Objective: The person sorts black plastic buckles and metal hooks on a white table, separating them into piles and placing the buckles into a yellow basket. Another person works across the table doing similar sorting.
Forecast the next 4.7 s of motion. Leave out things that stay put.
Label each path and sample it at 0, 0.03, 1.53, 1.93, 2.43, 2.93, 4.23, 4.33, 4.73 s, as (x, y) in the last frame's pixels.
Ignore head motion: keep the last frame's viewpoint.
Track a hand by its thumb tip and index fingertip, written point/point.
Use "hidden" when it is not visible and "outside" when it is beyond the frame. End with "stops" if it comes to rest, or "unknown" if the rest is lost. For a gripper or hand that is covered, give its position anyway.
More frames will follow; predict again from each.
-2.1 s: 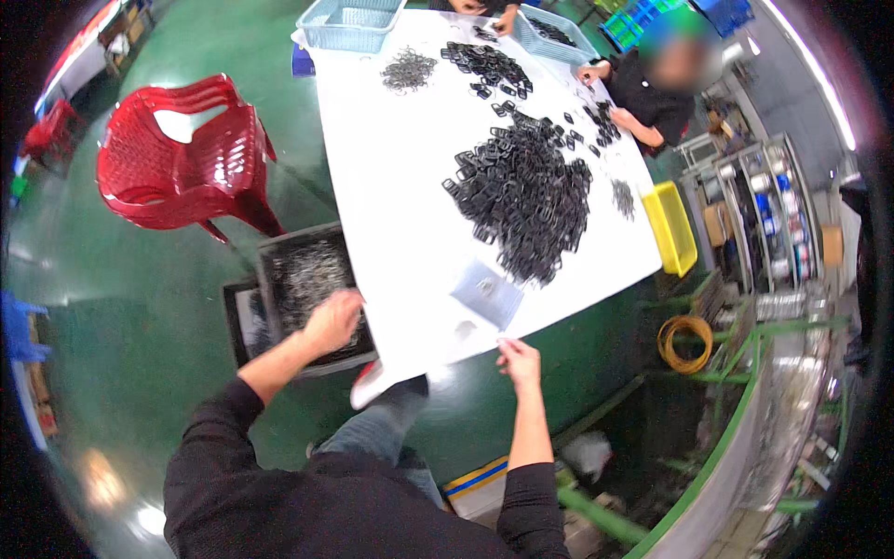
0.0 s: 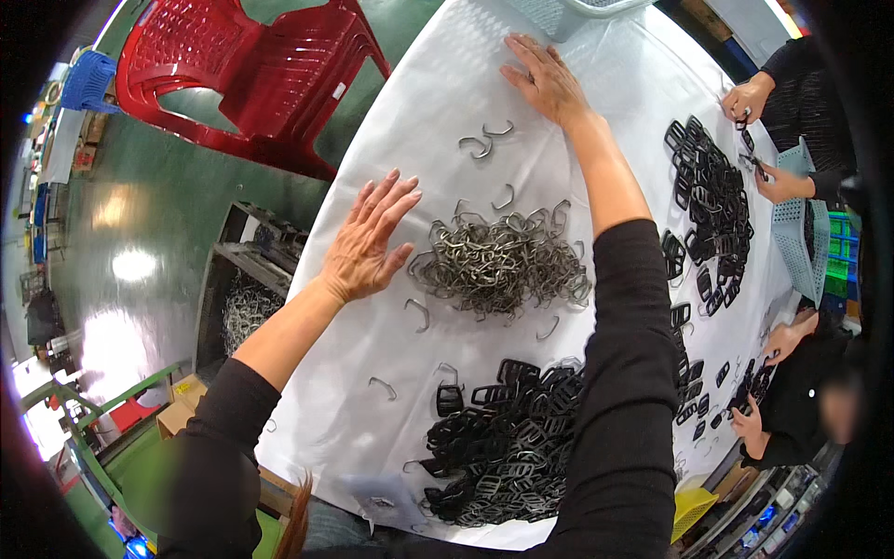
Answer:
pile of metal hooks: (500, 261) (500, 261) (350, 408) (245, 362) hidden hidden hidden hidden hidden
large pile of black buckles: (506, 444) (506, 444) (506, 444) (506, 444) (506, 444) (506, 444) (550, 413) (552, 411) (564, 382)
left hand: (415, 246)/(417, 193) (415, 246)/(417, 193) (360, 395)/(372, 367) (255, 365)/(252, 340) (229, 404)/(224, 386) (351, 463)/(368, 447) (476, 492)/(464, 473) (479, 487)/(476, 470) (518, 452)/(527, 441)
right hand: (499, 73)/(507, 42) (494, 79)/(501, 48) (368, 393)/(377, 365) (256, 369)/(259, 346) (485, 286)/(542, 273) (251, 403)/(259, 380) (497, 495)/(542, 490) (503, 488)/(549, 481) (538, 450)/(579, 444)

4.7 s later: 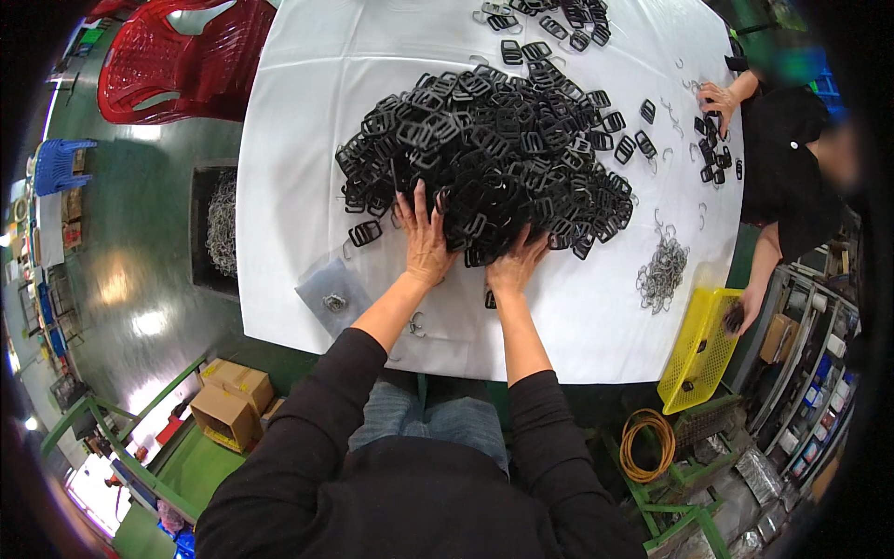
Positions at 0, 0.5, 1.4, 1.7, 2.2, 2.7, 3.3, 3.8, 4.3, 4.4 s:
small pile of metal hooks: (662, 271) (662, 271) (662, 271) (662, 271) (648, 278) (635, 287) (528, 286) (474, 273) stops
blue-grey pouch: (335, 298) (335, 298) (335, 298) (347, 308) (340, 307) (338, 306) (343, 307) (338, 313) (300, 343) (292, 348)
large pile of black buckles: (482, 161) (497, 79) (488, 106) stops
left hand: (465, 238)/(442, 190) (472, 117)/(463, 64) (330, 252)/(338, 224) (331, 308)/(313, 257) (328, 310)/(307, 256) (328, 308)/(305, 254) (329, 301)/(312, 251) (319, 289)/(302, 268) (278, 319)/(274, 309) (272, 323)/(269, 312)
right hand: (493, 243)/(527, 217) (526, 108)/(555, 80) (557, 231)/(581, 214) (675, 250)/(692, 244) (655, 219)/(665, 198) (668, 256)/(676, 240) (541, 278)/(549, 253) (604, 300)/(622, 284) (478, 253)/(494, 224) (479, 237)/(494, 209)

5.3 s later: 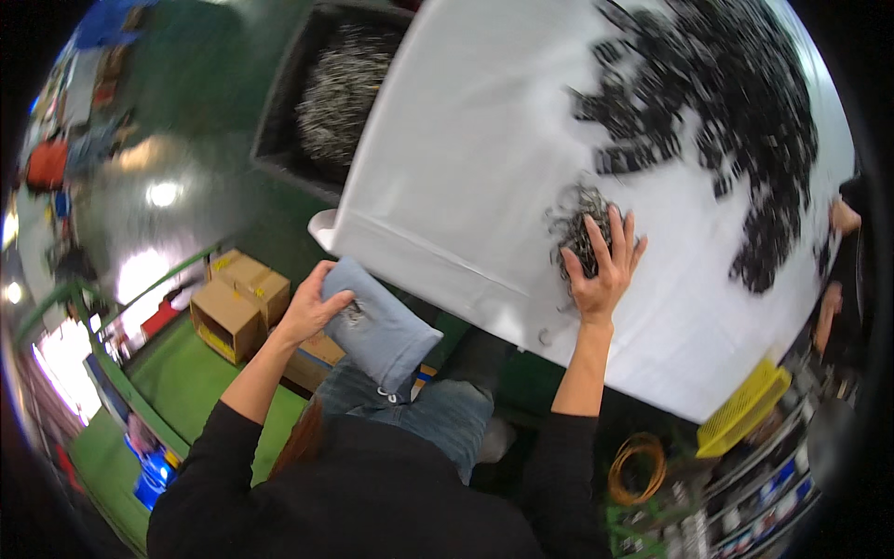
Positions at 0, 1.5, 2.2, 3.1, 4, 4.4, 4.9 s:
blue-grey pouch: (379, 328) (369, 359) (343, 352) (347, 344) (640, 328) stops
left hand: (353, 294)/(346, 274) (321, 346)/(314, 332) (310, 332)/(303, 316) (302, 333)/(295, 319) (726, 250)/(737, 225) (724, 223)/(717, 218) (717, 209)/(707, 204)
right hand: (562, 248)/(584, 219) (341, 135)/(321, 104) (507, 250)/(542, 222) (293, 268)/(300, 219) (749, 270)/(762, 282) (745, 255)/(751, 245) (745, 258)/(744, 253)

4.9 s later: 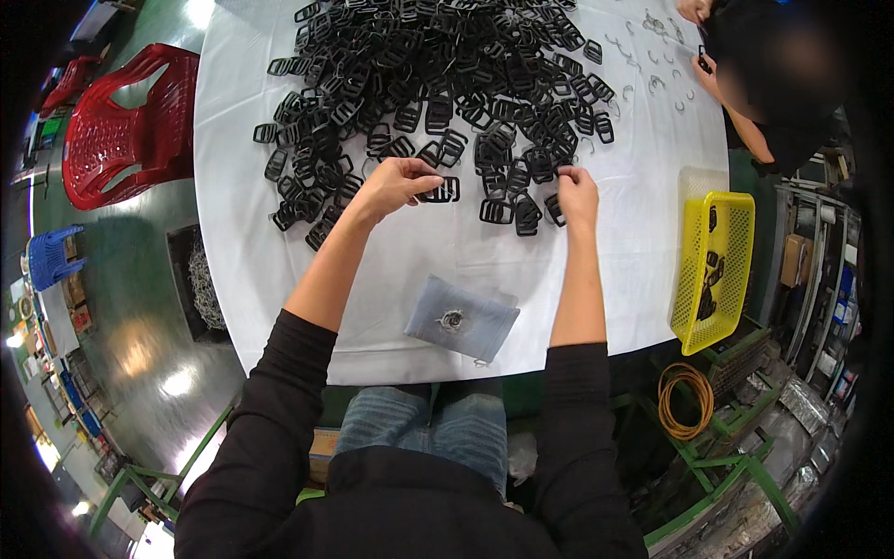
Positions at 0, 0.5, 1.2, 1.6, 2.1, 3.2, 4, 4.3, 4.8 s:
handful of black buckles: (437, 189) (443, 180) (498, 152) (569, 210) (722, 232) hidden hidden hidden hidden
handful of black buckles: (563, 168) (558, 172) (563, 200) (618, 233) (719, 270) hidden hidden hidden hidden
handful of black buckles: hidden hidden hidden hidden hidden (415, 166) (445, 166) (451, 147) (444, 177)
handful of black buckles: hidden hidden hidden hidden hidden (497, 143) (551, 175) (525, 153) (572, 198)
left hand: (441, 181)/(438, 182) (443, 164)/(450, 166) (514, 143)/(500, 154) (584, 177)/(590, 189) (732, 247)/(716, 219) (424, 137)/(423, 149) (445, 160)/(438, 168) (469, 140)/(462, 141) (464, 151)/(468, 152)
right hand: (558, 172)/(561, 167) (556, 166)/(559, 172) (556, 190)/(554, 189) (623, 222)/(614, 206) (722, 269)/(734, 266) (488, 158)/(501, 141) (538, 165)/(535, 157) (516, 161)/(524, 143) (552, 171)/(545, 175)

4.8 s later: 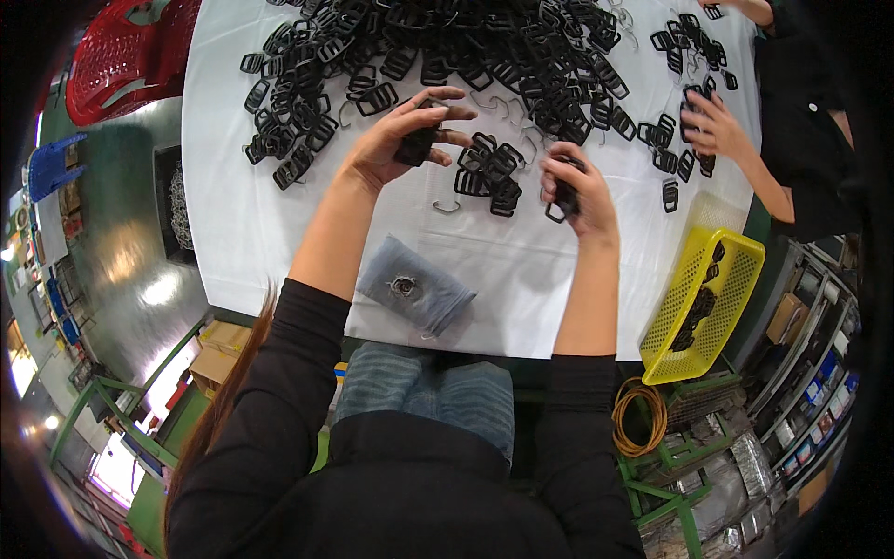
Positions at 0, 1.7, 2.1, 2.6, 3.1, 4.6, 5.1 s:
handful of black buckles: (419, 136) (632, 230) (717, 277) hidden hidden hidden hidden
handful of black buckles: (564, 189) (694, 312) hidden hidden hidden hidden hidden
handful of black buckles: hidden hidden hidden (501, 187) (487, 177) (526, 180) (569, 204)
handful of black buckles: hidden hidden hidden (565, 105) (566, 185) (600, 147) (674, 278)
left hand: (447, 110)/(454, 112) (641, 228)/(627, 224) (707, 286)/(707, 254) (491, 209)/(501, 179) (479, 171)/(476, 146) (533, 193)/(527, 178) (589, 193)/(583, 196)
right hand: (547, 154)/(541, 155) (686, 305)/(686, 309) (706, 317)/(714, 320) (551, 122)/(570, 99) (581, 187)/(579, 180) (597, 147)/(610, 141) (671, 279)/(668, 277)

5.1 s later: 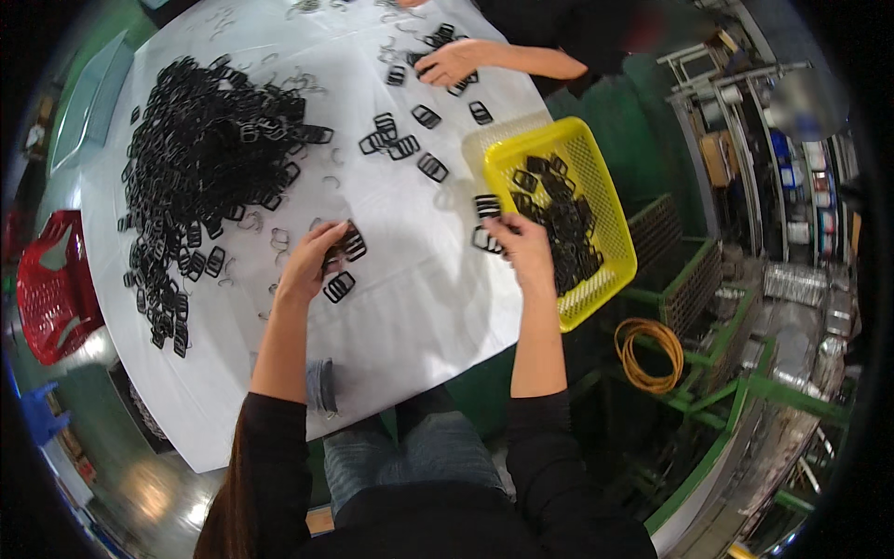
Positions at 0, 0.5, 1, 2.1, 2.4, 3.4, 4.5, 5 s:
handful of black buckles: (344, 247) (455, 230) hidden hidden hidden hidden hidden hidden
handful of black buckles: (490, 225) (557, 240) hidden hidden hidden hidden hidden hidden
handful of black buckles: hidden hidden (341, 286) (339, 287) (340, 270) (320, 271) (548, 220) hidden
left hand: (348, 228)/(354, 233) (462, 209)/(466, 216) (480, 206)/(470, 189) (292, 292)/(280, 294) (297, 295)/(283, 292) (249, 231)/(238, 235) (314, 234)/(291, 208) (320, 301)/(304, 272)
right hand: (484, 228)/(488, 229) (541, 245)/(555, 234) (506, 266)/(515, 248) (348, 290)/(349, 273) (337, 267)/(337, 259) (323, 265)/(319, 255) (543, 217)/(562, 204) (341, 200)/(349, 167)

